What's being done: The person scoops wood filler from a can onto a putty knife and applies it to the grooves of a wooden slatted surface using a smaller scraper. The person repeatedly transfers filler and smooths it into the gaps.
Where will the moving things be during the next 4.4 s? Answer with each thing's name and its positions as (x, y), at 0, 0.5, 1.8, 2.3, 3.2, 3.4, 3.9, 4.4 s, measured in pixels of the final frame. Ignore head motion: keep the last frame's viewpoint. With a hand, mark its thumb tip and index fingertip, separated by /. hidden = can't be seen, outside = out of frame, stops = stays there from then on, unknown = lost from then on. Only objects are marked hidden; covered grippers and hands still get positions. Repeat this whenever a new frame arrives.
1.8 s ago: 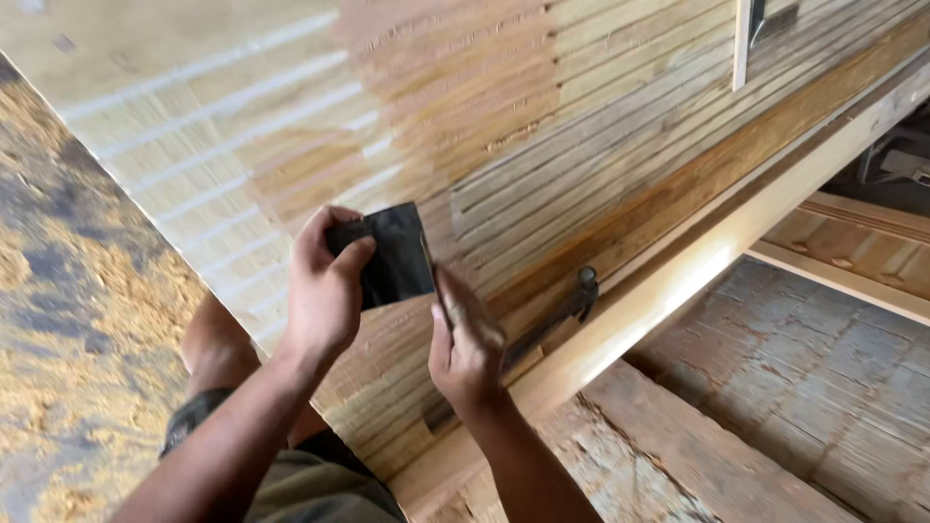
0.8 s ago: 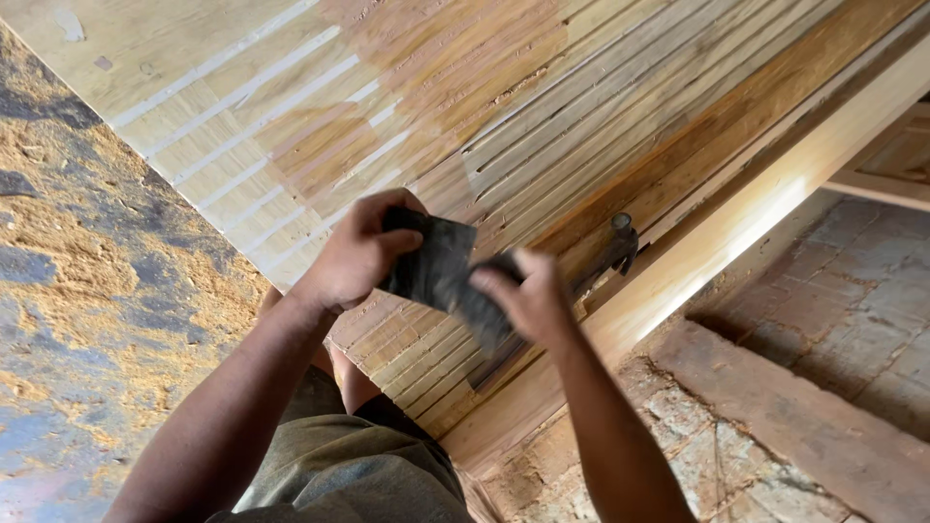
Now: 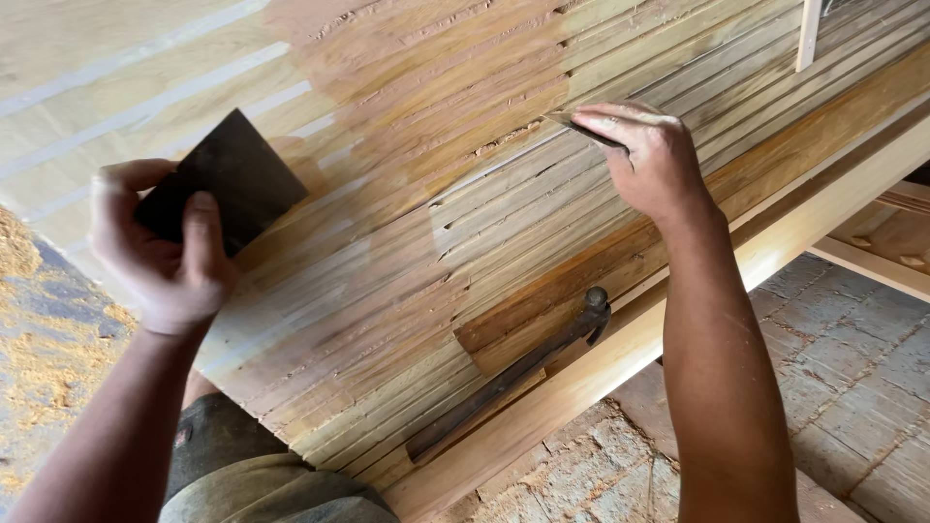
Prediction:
larger dark steel putty scraper: (225, 186) (216, 188) outside outside hidden hidden hidden hidden
smaller stained steel scraper: (589, 131) (564, 148) outside hidden hidden hidden hidden hidden
left hand: (193, 199)/(174, 189) (185, 214)/(159, 194) outside outside unknown
right hand: (608, 137)/(580, 116) (578, 150)/(556, 141) outside unknown

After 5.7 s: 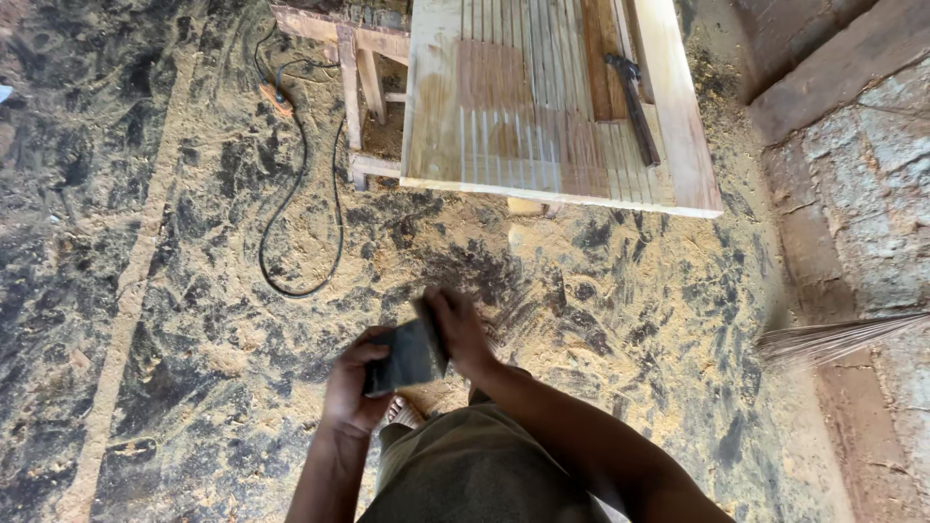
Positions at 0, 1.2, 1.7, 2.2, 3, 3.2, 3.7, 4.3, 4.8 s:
larger dark steel putty scraper: (401, 357) (371, 326) (374, 329) (418, 318) (689, 424) (708, 405) (724, 414) (733, 484) outside
smaller stained steel scraper: (432, 333) (438, 362) (446, 366) (495, 349) (692, 366) (707, 413) (714, 443) (754, 421) (702, 480)
left hand: (384, 348)/(394, 334) (354, 324)/(355, 304) (364, 319)/(367, 307) (410, 317)/(414, 302) (681, 414)/(677, 397) (702, 397)/(703, 383) (722, 408)/(723, 386) (720, 480)/(711, 460) outside
right hand: (424, 301)/(428, 296) (428, 320)/(429, 331) (435, 327)/(441, 333) (493, 313)/(495, 321) (699, 335)/(685, 345) (709, 377)/(700, 388) (719, 400)/(706, 402) (745, 395)/(746, 388) (683, 458)/(685, 437)

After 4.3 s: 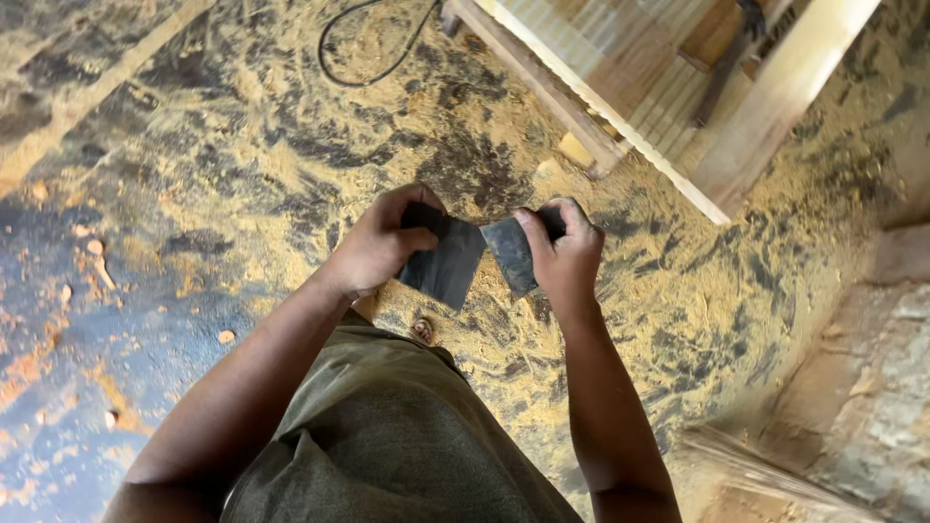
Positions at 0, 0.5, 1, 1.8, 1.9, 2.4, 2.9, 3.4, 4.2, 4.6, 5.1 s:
larger dark steel putty scraper: (440, 257) (327, 251) (37, 280) outside outside outside outside outside outside outside outside
smaller stained steel scraper: (517, 250) (416, 231) (129, 228) outside outside outside outside outside outside outside outside
left hand: (429, 240)/(437, 221) (308, 235)/(311, 214) (10, 279)/(4, 262) outside outside outside outside outside outside outside outside
right hand: (523, 212)/(536, 218) (407, 184)/(430, 187) (94, 196)/(127, 190) outside outside outside outside outside outside outside outside

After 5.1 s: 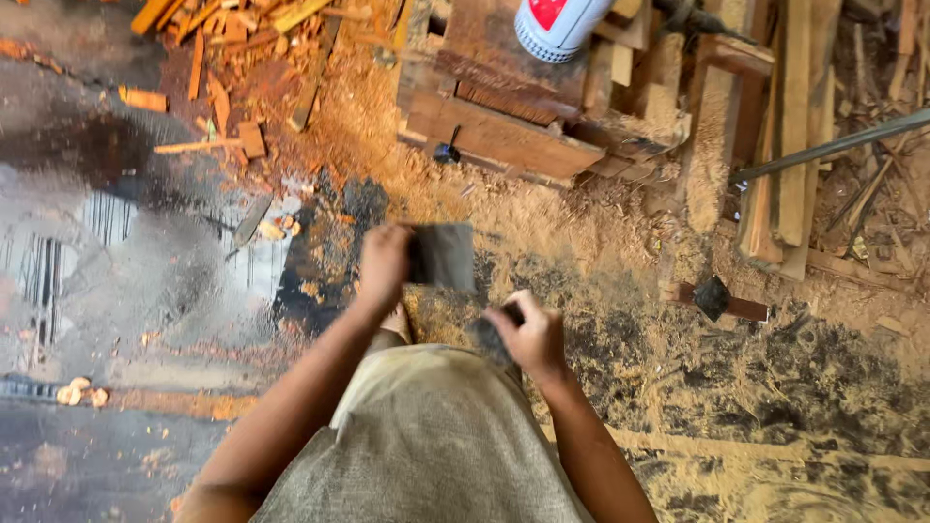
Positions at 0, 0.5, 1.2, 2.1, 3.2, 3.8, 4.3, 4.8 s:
larger dark steel putty scraper: (440, 254) (432, 202) outside outside outside outside outside outside
smaller stained steel scraper: (493, 336) (460, 161) outside outside outside outside outside outside
left hand: (407, 233)/(422, 240) (420, 177)/(434, 188) outside outside outside outside outside outside
right hand: (493, 303)/(507, 303) (481, 122)/(466, 136) outside outside outside outside outside outside

